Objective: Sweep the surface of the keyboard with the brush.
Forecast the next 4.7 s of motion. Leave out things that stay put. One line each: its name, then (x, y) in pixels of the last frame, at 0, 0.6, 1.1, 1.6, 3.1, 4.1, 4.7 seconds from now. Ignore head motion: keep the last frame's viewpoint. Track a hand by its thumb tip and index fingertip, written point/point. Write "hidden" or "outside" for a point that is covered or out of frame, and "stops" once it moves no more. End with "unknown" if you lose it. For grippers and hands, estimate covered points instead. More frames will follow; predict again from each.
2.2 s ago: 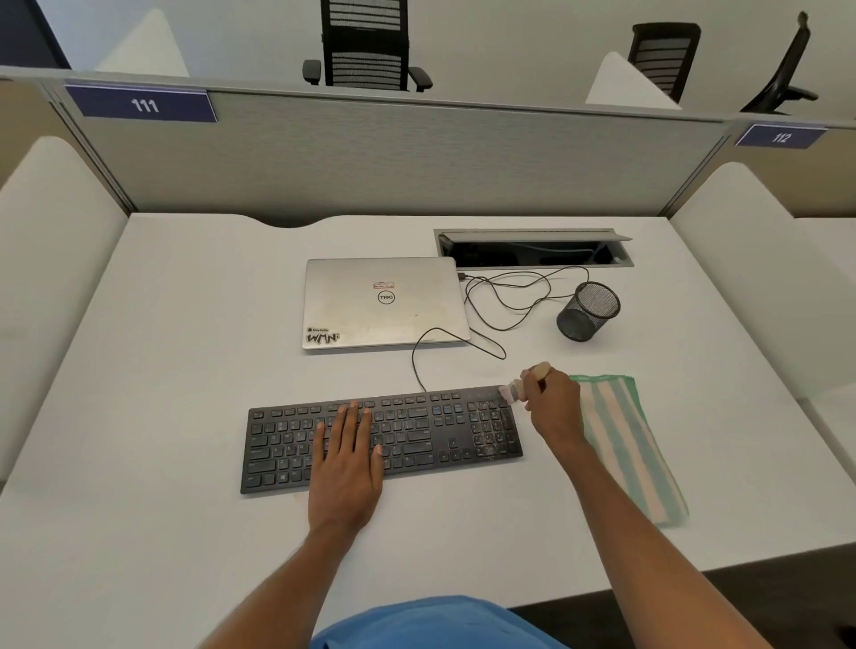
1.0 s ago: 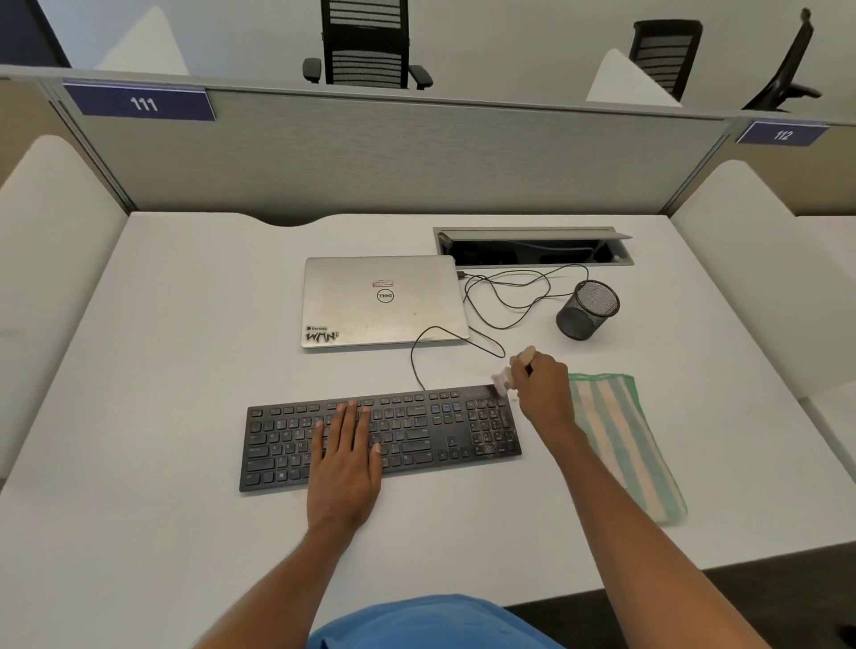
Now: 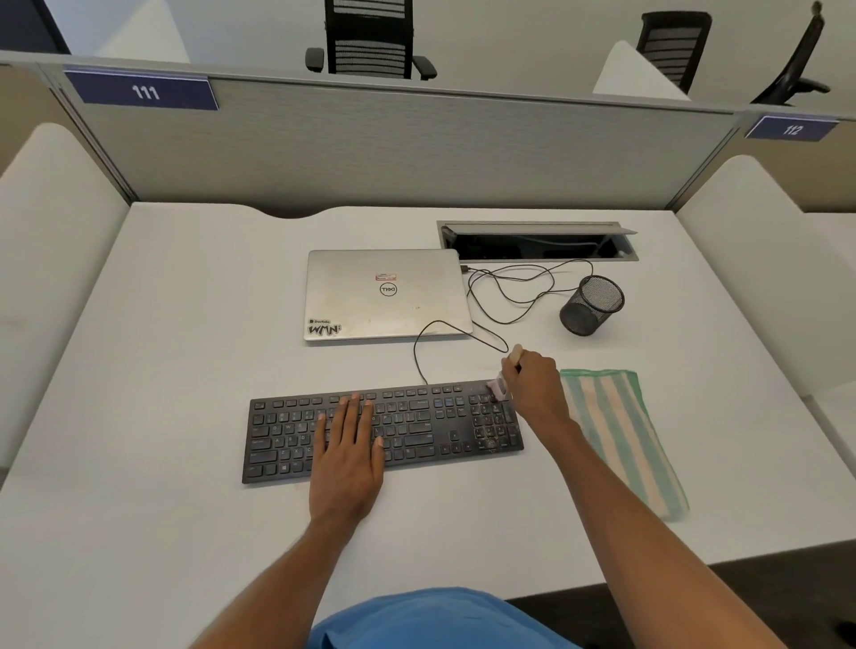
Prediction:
small wooden-handled brush: (506, 376) (509, 386) (502, 373) (499, 369) (478, 376) (495, 385) (498, 377)
right hand: (509, 358)/(512, 379) (512, 364)/(519, 383) (504, 356)/(509, 377) (502, 351)/(506, 373) (482, 363)/(483, 388) (495, 380)/(488, 389) (503, 374)/(496, 382)

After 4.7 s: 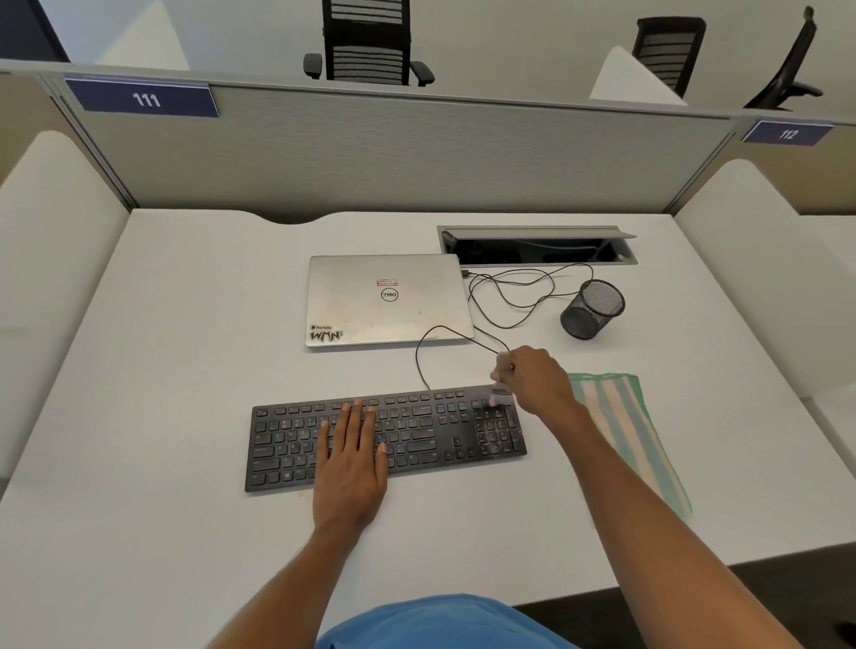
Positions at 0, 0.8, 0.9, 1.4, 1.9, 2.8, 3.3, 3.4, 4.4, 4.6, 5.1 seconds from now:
small wooden-handled brush: (502, 381) (468, 379) (469, 382) (505, 374) (513, 369) (530, 382) (527, 390) (520, 386) (511, 388) (509, 399) (506, 408)
right hand: (507, 378)/(500, 387) (470, 376)/(466, 384) (470, 376)/(468, 384) (510, 357)/(510, 376) (515, 353)/(520, 370) (532, 368)/(535, 383) (528, 375)/(536, 399) (523, 372)/(528, 397) (515, 375)/(521, 400) (514, 386)/(520, 410) (506, 394)/(510, 415)

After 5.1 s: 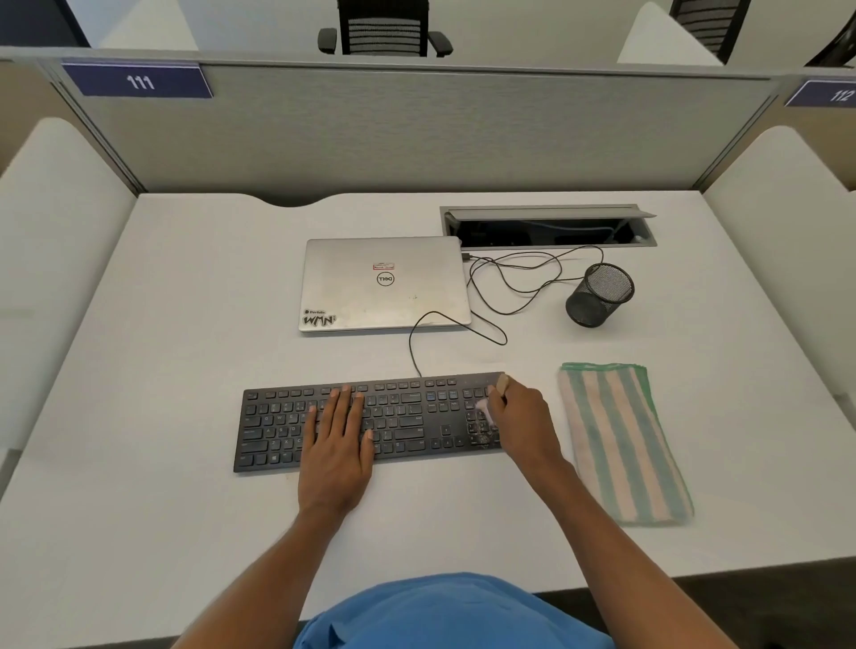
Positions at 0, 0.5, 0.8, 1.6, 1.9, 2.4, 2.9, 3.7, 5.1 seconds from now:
small wooden-handled brush: (494, 399) (480, 397) (472, 386) (473, 395) (483, 389) (499, 386) (471, 395) (467, 391) (498, 397)
right hand: (494, 385)/(497, 406) (482, 384)/(483, 409) (476, 372)/(480, 395) (480, 392)/(476, 404) (485, 387)/(484, 399) (503, 370)/(508, 387) (479, 373)/(481, 404) (467, 368)/(468, 401) (501, 388)/(491, 393)

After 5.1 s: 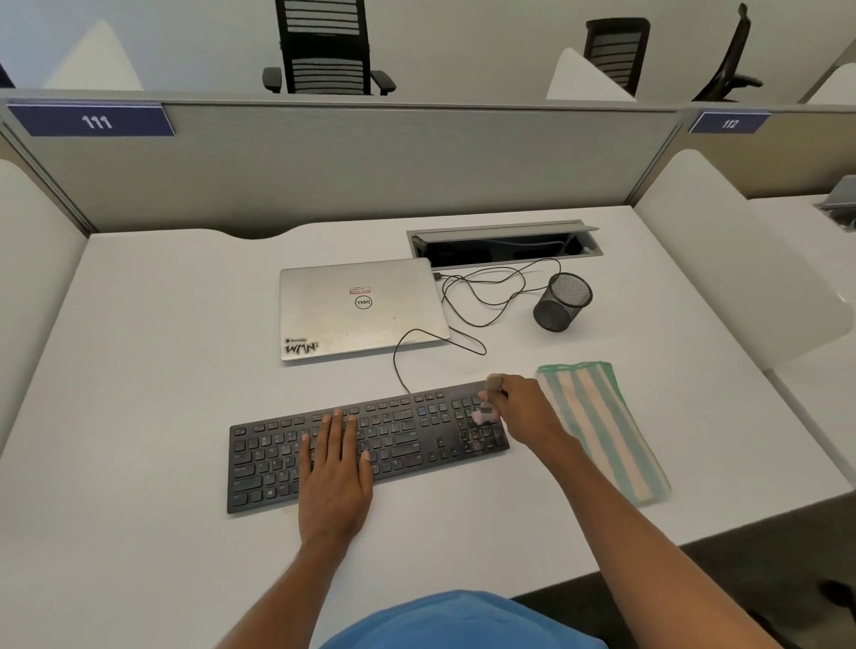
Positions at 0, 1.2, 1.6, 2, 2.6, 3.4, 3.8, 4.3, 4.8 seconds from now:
small wooden-handled brush: (490, 401) (497, 401) (466, 414) (488, 392) (487, 406) (496, 399) (496, 401) (475, 409) (475, 408)
right hand: (492, 393)/(483, 398) (494, 394)/(486, 395) (477, 406)/(472, 413) (493, 377)/(493, 399) (492, 385)/(496, 411) (502, 376)/(503, 408) (498, 379)/(499, 407) (477, 393)/(483, 413) (474, 384)/(483, 408)

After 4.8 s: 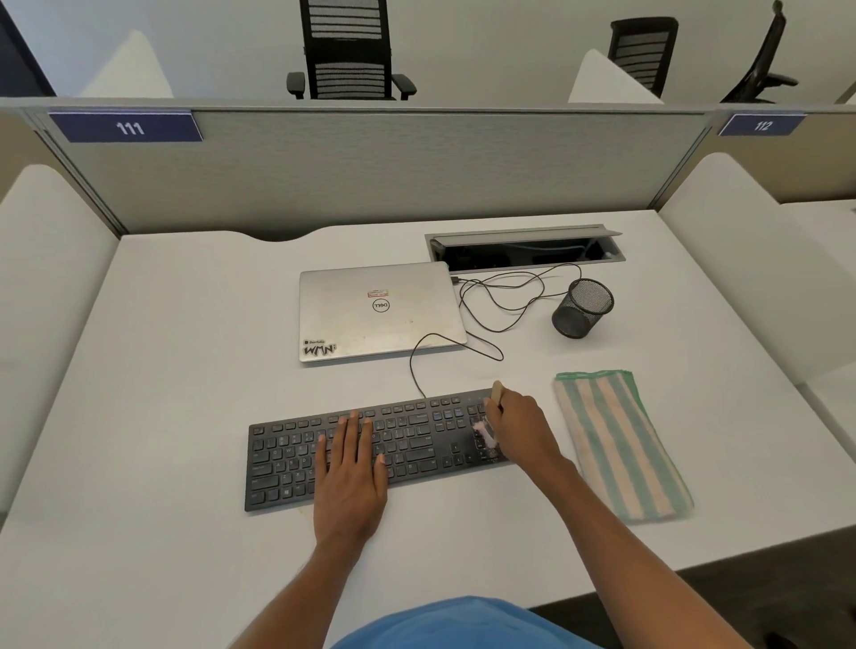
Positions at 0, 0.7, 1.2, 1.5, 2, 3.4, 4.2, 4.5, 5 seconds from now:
right hand: (490, 391)/(498, 416) (482, 395)/(485, 417) (484, 392)/(488, 412) (474, 393)/(475, 414) (482, 397)/(481, 426) (478, 409)/(475, 416) (477, 405)/(483, 417) stops

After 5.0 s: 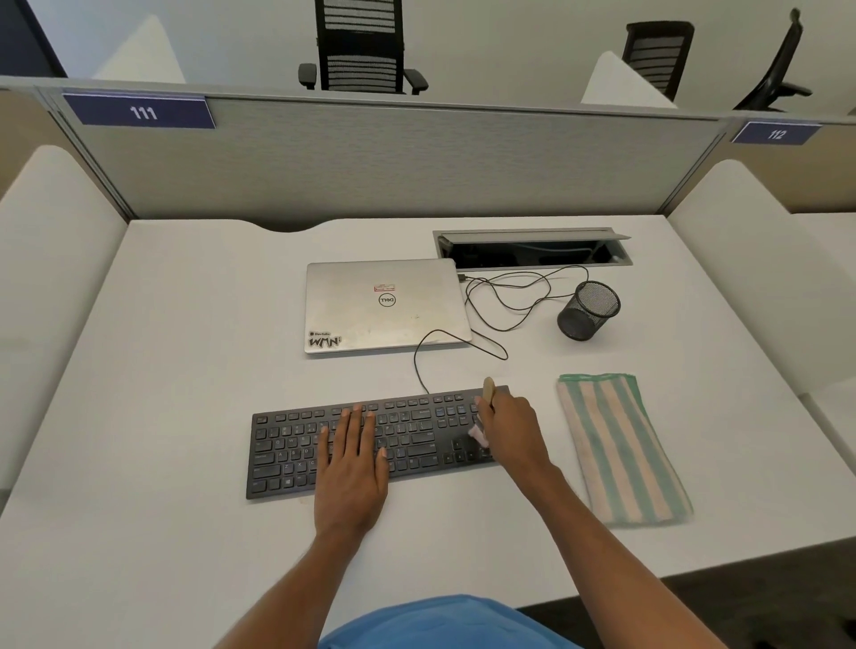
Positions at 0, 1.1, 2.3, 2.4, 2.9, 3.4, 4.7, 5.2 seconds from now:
small wooden-handled brush: (483, 416) (498, 415) (496, 412) (496, 402) (497, 421) (507, 422) stops
right hand: (484, 397)/(487, 412) (496, 396)/(499, 422) (499, 386)/(501, 412) (498, 386)/(497, 412) (498, 403)/(500, 424) (510, 405)/(510, 425) (509, 411)/(508, 432) (512, 403)/(508, 429)

